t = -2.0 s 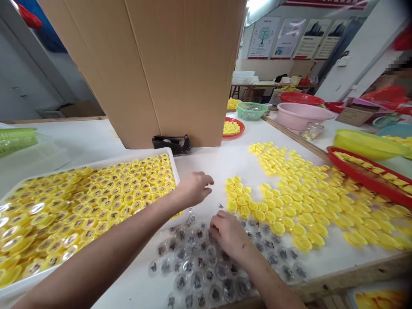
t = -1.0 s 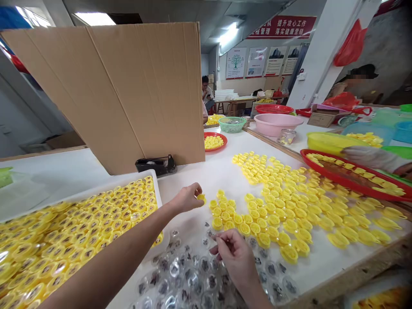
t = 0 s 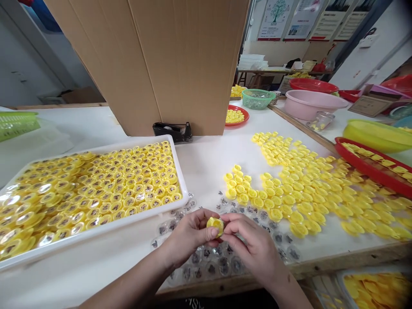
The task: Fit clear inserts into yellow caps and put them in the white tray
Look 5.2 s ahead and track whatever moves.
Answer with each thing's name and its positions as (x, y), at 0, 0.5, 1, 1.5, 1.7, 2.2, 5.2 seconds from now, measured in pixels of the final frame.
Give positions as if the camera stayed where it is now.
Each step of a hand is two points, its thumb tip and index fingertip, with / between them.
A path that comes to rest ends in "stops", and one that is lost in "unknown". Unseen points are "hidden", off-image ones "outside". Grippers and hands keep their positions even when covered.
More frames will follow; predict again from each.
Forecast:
yellow plastic cap: (215, 227) (218, 228) (216, 226) (215, 228) (212, 228) (209, 227) (33, 208)
clear printed insert: (218, 225) (222, 226) (221, 226) (220, 229) (217, 228) (214, 229) (41, 207)
left hand: (221, 231)/(220, 220) (216, 225)/(218, 220) (216, 228)/(215, 219) (217, 236)/(215, 224) (216, 237)/(215, 224) (208, 232)/(211, 220) (47, 210)/(49, 205)
right hand: (228, 232)/(225, 236) (225, 231)/(218, 220) (219, 233)/(219, 224) (218, 234)/(217, 227) (217, 233)/(215, 226) (212, 234)/(213, 230) unknown

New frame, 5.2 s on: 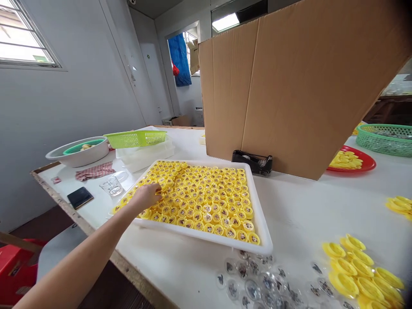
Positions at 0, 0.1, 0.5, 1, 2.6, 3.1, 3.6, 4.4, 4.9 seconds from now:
yellow plastic cap: (333, 251) (333, 251) (333, 251) (333, 251) (333, 251) (339, 244) (300, 282) (270, 264) (287, 274)
clear printed insert: hidden hidden hidden hidden outside outside outside (279, 265) (297, 279)
left hand: (160, 196)/(161, 192) (160, 195)/(160, 191) (161, 195)/(159, 193) (192, 199)/(190, 192) (328, 249)/(357, 259) (335, 248)/(340, 245) outside/(308, 281) (275, 281)/(276, 264) (291, 294)/(301, 281)

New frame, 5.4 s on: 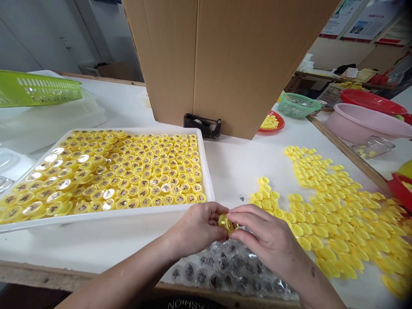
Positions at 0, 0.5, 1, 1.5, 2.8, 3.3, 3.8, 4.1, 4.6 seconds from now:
yellow plastic cap: (225, 221) (230, 223) (229, 225) (227, 222) (162, 196) (70, 184) (69, 184) hidden hidden
clear printed insert: (230, 224) (235, 225) (236, 227) (232, 225) (162, 196) (70, 184) (69, 184) hidden hidden
left hand: (229, 237)/(236, 220) (232, 237)/(237, 224) (232, 240)/(238, 225) (236, 234)/(236, 223) (162, 204)/(160, 194) (81, 185)/(78, 183) (78, 185)/(76, 183) (118, 178)/(114, 171) (248, 183)/(253, 178)

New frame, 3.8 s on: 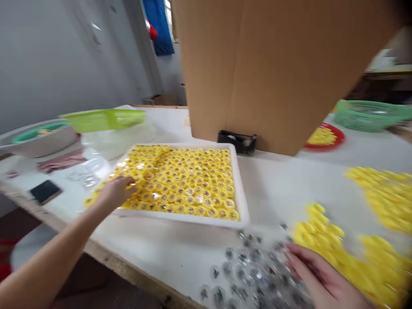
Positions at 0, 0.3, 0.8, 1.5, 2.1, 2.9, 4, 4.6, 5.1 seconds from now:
yellow plastic cap: (315, 209) (315, 209) (315, 209) (306, 196) (283, 268) (284, 270) (284, 279) (286, 282) (290, 287)
clear printed insert: hidden hidden hidden (295, 252) (292, 270) (290, 275) (289, 281) (293, 285) (295, 289)
left hand: (136, 186)/(135, 185) (164, 184)/(161, 178) (292, 209)/(300, 204) (308, 200)/(306, 193) (284, 281)/(287, 264) (283, 266)/(287, 257) (281, 265)/(288, 269) (285, 271)/(290, 270) (288, 274)/(292, 274)
right hand: (295, 259)/(291, 252) (296, 238)/(284, 233) (281, 248)/(270, 244) (301, 259)/(295, 247) (300, 272)/(288, 258) (294, 284)/(287, 267) (292, 293)/(283, 272) (294, 294)/(295, 285) (298, 300)/(297, 289)

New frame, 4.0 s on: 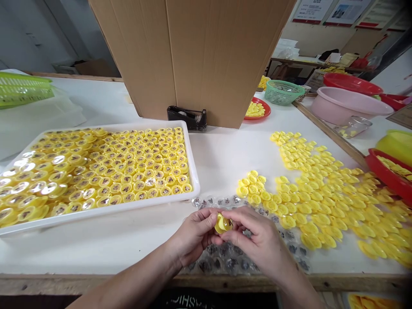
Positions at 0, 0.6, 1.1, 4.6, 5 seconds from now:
yellow plastic cap: (222, 223) (224, 224) (226, 227) (52, 193) hidden
clear printed insert: (226, 223) (229, 225) (229, 227) (50, 192) hidden
left hand: (221, 214)/(227, 215) (222, 217)/(228, 215) (224, 218)/(229, 217) (53, 202)/(61, 197) (74, 188)/(74, 180)
right hand: (228, 230)/(220, 218) (230, 230)/(229, 224) (232, 233)/(230, 226) unknown

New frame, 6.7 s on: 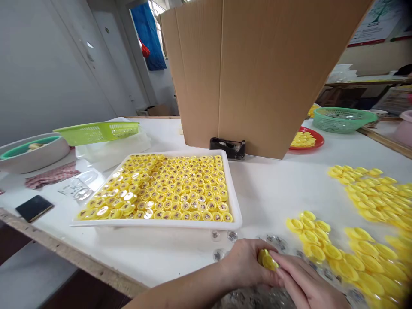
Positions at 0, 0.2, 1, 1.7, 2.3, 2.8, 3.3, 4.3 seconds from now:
yellow plastic cap: (268, 260) (270, 270) (272, 264) (252, 249) (249, 248) (254, 256) (259, 260) (256, 258)
clear printed insert: hidden hidden hidden (268, 264) (265, 263) (258, 255) (264, 262) (260, 260)
left hand: (286, 293)/(277, 255) (288, 298)/(293, 282) (289, 284)/(280, 262) (252, 242)/(255, 241) (249, 240)/(252, 242) (256, 250)/(260, 251) (254, 251)/(262, 247) (256, 259)/(260, 249)
right hand: (278, 269)/(266, 254) (287, 276)/(270, 263) (281, 263)/(282, 265) (264, 281)/(271, 285) (271, 269)/(270, 275) (269, 270)/(258, 249) (268, 269)/(259, 255) (261, 266)/(259, 255)

